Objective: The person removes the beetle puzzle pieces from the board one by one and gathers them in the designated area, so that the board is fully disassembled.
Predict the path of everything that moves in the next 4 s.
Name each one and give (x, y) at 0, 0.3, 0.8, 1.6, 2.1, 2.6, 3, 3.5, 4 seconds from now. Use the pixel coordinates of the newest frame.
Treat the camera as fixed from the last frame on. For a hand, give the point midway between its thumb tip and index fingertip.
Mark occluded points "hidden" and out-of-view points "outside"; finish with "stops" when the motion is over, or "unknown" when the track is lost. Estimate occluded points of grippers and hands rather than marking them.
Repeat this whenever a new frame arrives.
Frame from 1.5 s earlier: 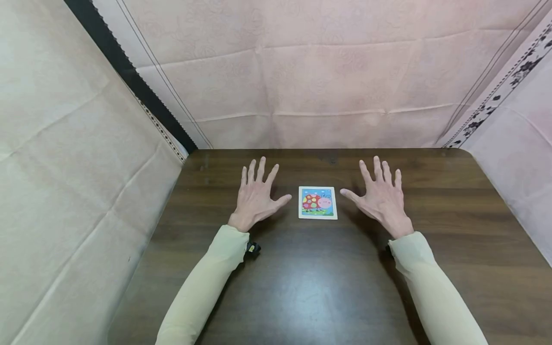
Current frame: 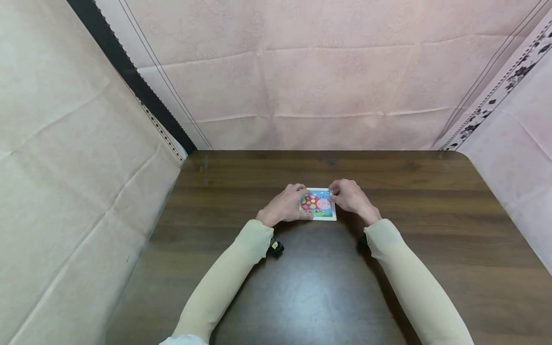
blue sky corner puzzle piece: (326, 195) (326, 195) (327, 195) (327, 194) (326, 193) (327, 194) (334, 191) (354, 187) (374, 185)
right hand: (327, 194) (327, 196) (327, 196) (326, 195) (325, 194) (326, 195) (334, 192) (354, 187) (374, 186)

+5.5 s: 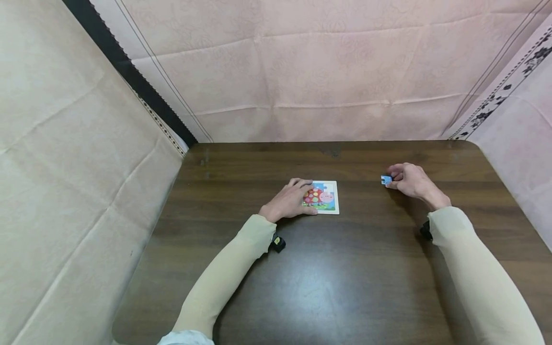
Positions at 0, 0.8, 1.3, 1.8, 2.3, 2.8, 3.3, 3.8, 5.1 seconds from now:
pink beetle face puzzle piece: (328, 197) (328, 197) (328, 197) (328, 195) (328, 195) (327, 195) (331, 193) (345, 192) (387, 192)
right hand: (384, 178) (339, 193) (329, 196) (330, 197) (328, 195) (328, 194) (333, 194) (348, 193) (391, 194)

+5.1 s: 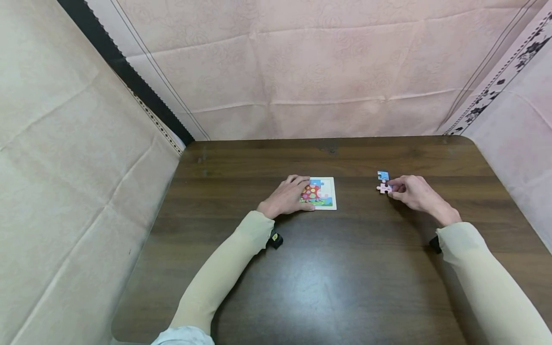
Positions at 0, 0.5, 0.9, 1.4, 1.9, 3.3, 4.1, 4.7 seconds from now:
right hand: (387, 189) (385, 191) (386, 191) (381, 189) (355, 194) (327, 203) stops

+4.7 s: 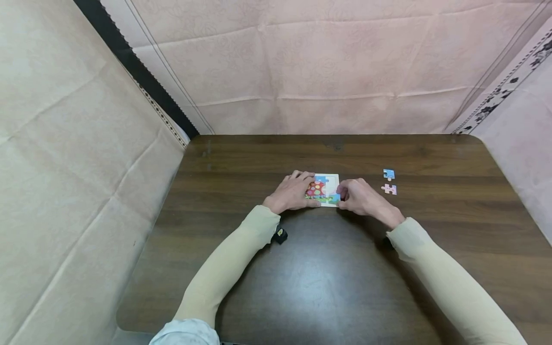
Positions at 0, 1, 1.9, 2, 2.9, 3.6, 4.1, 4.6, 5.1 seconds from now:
blue and green corner puzzle piece: (335, 198) (368, 201) (396, 207) stops
right hand: (336, 200) (371, 204) (397, 209) (398, 209) (396, 206) (354, 188) (327, 181) stops

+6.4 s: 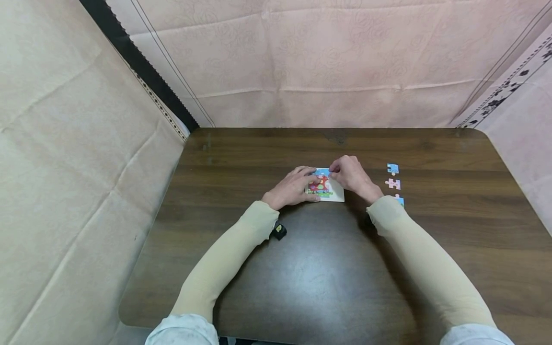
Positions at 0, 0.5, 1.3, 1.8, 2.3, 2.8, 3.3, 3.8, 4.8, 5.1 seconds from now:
blue sky edge puzzle piece: (323, 172) (330, 171) (369, 166) (374, 166) stops
right hand: (328, 173) (336, 172) (373, 168) (379, 167) (379, 169) (377, 168) (352, 170) (328, 181) (325, 185) (325, 184)

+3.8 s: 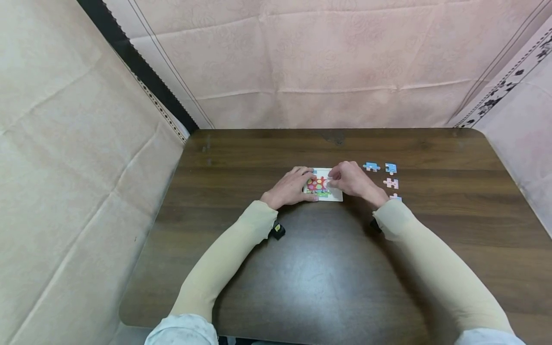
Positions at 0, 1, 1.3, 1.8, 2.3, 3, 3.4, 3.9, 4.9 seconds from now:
red spotted puzzle piece: (322, 183) (322, 183) (322, 182) (322, 181) (328, 180) (343, 179) (353, 180) (370, 181) (374, 181)
right hand: (327, 181) (323, 185) (323, 184) (324, 183) (330, 181) (344, 181) (354, 183) (370, 183) (374, 184)

